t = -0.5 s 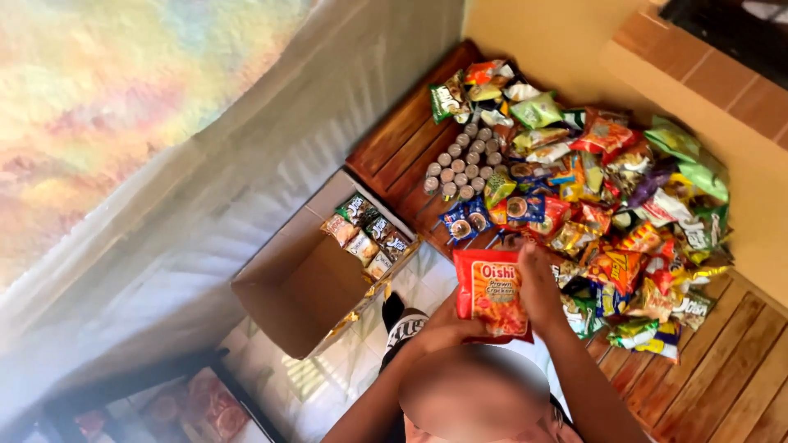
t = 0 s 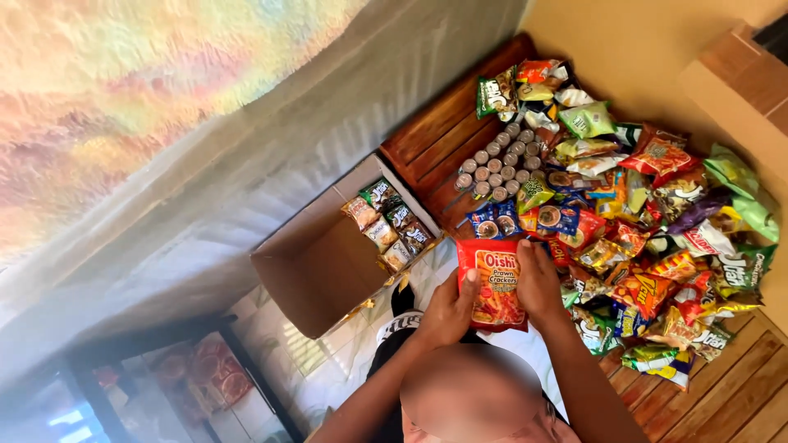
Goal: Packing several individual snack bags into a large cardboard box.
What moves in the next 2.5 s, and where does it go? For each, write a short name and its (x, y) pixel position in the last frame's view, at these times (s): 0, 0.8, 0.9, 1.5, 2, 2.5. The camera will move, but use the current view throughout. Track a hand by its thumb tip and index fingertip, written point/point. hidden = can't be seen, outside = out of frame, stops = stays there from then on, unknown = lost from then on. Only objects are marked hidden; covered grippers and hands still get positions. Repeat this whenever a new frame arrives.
red Oishi prawn crackers bag: (492, 284) (431, 268) (419, 264) (412, 221) (426, 202) (426, 186)
left hand: (476, 272)/(480, 269) (404, 258)/(420, 262) (395, 260)/(413, 267) (396, 221)/(402, 229) (415, 205)/(416, 213) (418, 188)/(415, 193)
right hand: (527, 241)/(513, 249) (460, 232)/(460, 241) (442, 237)/(442, 249) (420, 200)/(421, 205) (436, 199)/(445, 197) (432, 193)/(434, 194)

